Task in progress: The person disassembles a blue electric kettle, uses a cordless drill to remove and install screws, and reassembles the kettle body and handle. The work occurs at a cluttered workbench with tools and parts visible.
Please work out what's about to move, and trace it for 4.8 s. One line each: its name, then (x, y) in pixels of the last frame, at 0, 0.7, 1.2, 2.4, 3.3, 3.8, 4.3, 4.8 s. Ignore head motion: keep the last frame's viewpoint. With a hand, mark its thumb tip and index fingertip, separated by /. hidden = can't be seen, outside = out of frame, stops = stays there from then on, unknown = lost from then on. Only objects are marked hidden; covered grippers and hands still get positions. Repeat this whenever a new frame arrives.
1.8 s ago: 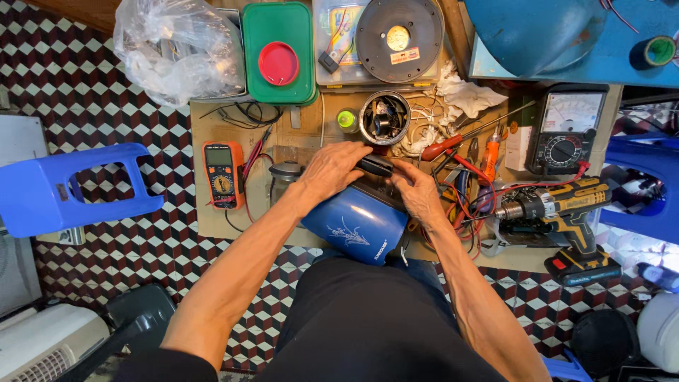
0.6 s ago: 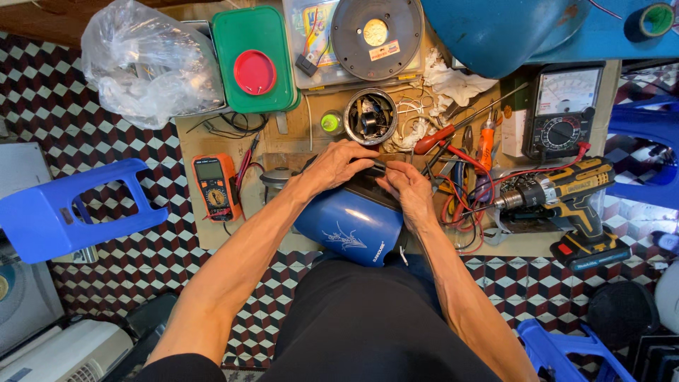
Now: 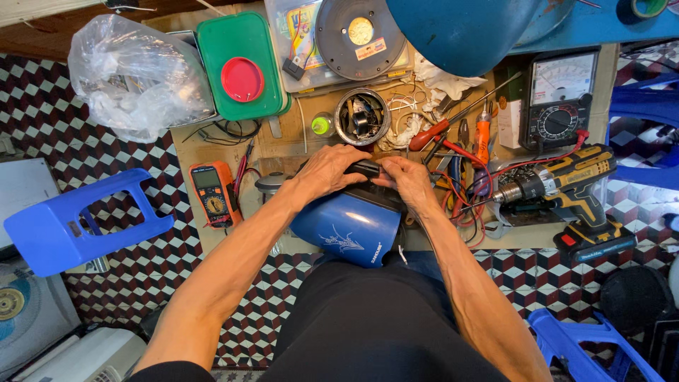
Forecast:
blue electric kettle: (347, 218) (342, 220) (341, 220) (341, 220) (340, 219) (339, 221) (336, 222) (332, 227)
left hand: (362, 180)/(368, 155) (365, 171)/(364, 157) (354, 171)/(352, 162) (359, 175)/(360, 163) (337, 165)/(341, 159) (355, 182)/(361, 162) (355, 184)/(361, 165) (345, 189)/(348, 165)
right hand: (386, 160)/(377, 164) (382, 177)/(374, 171) (380, 179)/(375, 171) (383, 178)/(375, 171) (368, 178)/(368, 165) (365, 187)/(370, 164) (366, 192)/(370, 171) (358, 201)/(358, 178)

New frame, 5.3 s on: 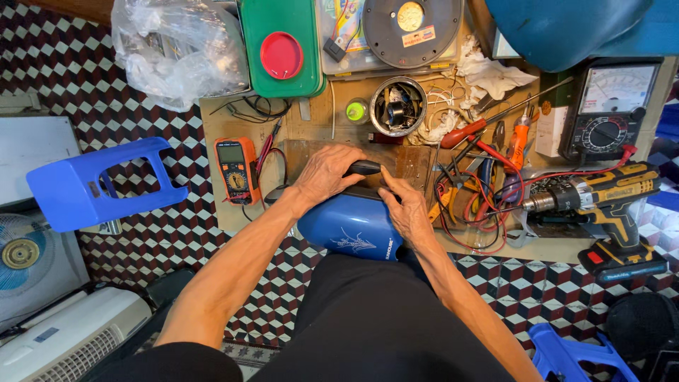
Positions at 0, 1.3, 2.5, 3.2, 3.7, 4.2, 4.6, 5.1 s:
blue electric kettle: (348, 219) (349, 211) (349, 212) (327, 184) (342, 178) (333, 180) (329, 184) (331, 178)
left hand: (361, 178)/(362, 157) (328, 172)/(317, 149) (334, 169)/(316, 141) (321, 184)/(310, 146) (365, 256)/(358, 246) (368, 224)/(377, 208) (362, 221)/(377, 204) (370, 209)/(380, 202)
right hand: (381, 192)/(382, 167) (384, 168)/(380, 156) (357, 169)/(358, 149) (371, 186)/(379, 162) (394, 220)/(389, 207) (393, 214)/(388, 190) (379, 197)/(379, 188) (375, 190)/(386, 190)

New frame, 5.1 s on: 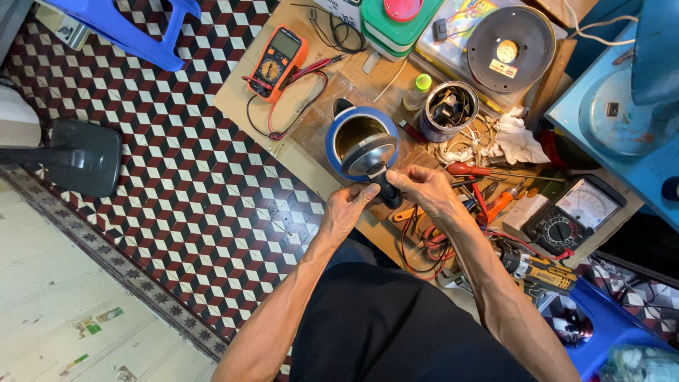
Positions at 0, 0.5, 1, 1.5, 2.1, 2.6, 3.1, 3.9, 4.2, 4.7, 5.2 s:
blue electric kettle: (362, 145) (361, 144) (361, 141) (395, 184) (375, 204) (373, 205) (378, 207) (368, 208) (367, 209) stops
left hand: (375, 189)/(379, 193) (371, 184)/(379, 189) (374, 178)/(378, 186) (329, 127)/(335, 132) (347, 132)/(385, 159) (344, 143)/(373, 171) (384, 152)/(391, 141) (399, 178)/(406, 167) (399, 178)/(407, 167) (400, 179)/(413, 167) (406, 190)/(418, 180)
right hand: (391, 177)/(393, 186) (401, 199)/(395, 183) (379, 203)/(387, 179) (443, 169)/(435, 169) (425, 174)/(437, 167) (418, 180)/(422, 171) (407, 187)/(419, 176) (406, 187)/(419, 177) (404, 188)/(418, 175) (428, 229)/(426, 216) (414, 233)/(420, 218)

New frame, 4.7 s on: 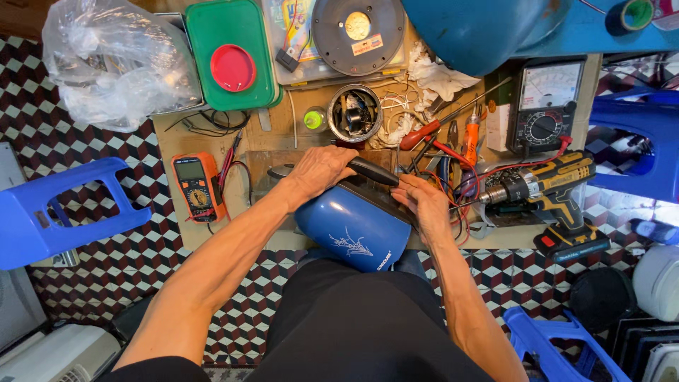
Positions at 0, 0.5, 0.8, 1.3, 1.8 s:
blue electric kettle: (353, 220) (353, 221) (344, 227) stops
long red-handled screwdriver: (440, 123) (440, 123) (440, 123) (439, 127) (464, 146)
left hand: (352, 173)/(354, 154) (365, 177)/(368, 159) (348, 181)/(344, 164) (327, 187)/(325, 172) (333, 188)/(327, 174)
right hand: (413, 189)/(403, 177) (404, 201)/(401, 181) (389, 195)/(384, 177) (434, 117)/(434, 130) (461, 145)/(449, 149)

